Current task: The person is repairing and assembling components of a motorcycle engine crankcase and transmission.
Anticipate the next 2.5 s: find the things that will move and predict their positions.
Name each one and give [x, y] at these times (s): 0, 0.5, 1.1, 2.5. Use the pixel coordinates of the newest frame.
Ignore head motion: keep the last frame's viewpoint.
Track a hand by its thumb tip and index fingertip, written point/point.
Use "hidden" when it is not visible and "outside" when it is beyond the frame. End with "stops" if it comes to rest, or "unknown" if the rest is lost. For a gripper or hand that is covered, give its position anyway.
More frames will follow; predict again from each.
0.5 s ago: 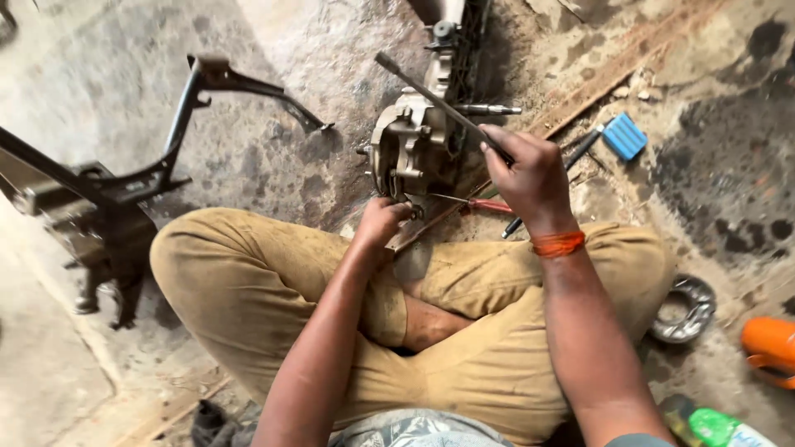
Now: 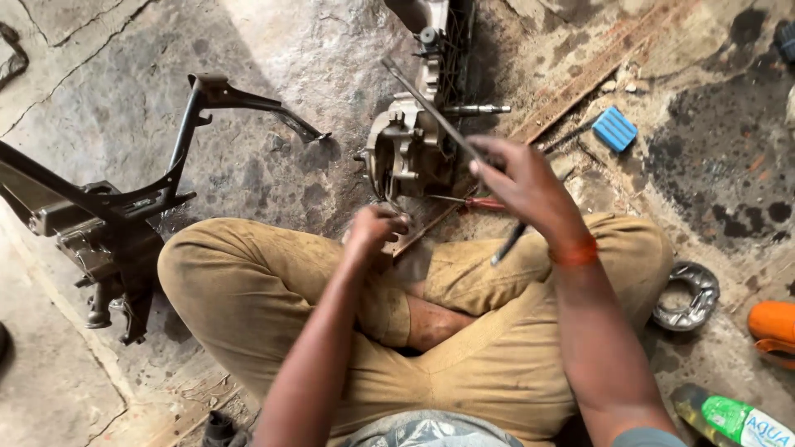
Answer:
metal T-handle socket wrench: [450, 129] [419, 264] [381, 255] [552, 251]
left hand: [403, 217]/[403, 221] [367, 206]/[382, 214] [382, 209]/[386, 205] [361, 199]/[365, 196]
right hand: [478, 168]/[472, 149] [431, 299]/[428, 264] [379, 268]/[384, 248] [549, 270]/[558, 239]

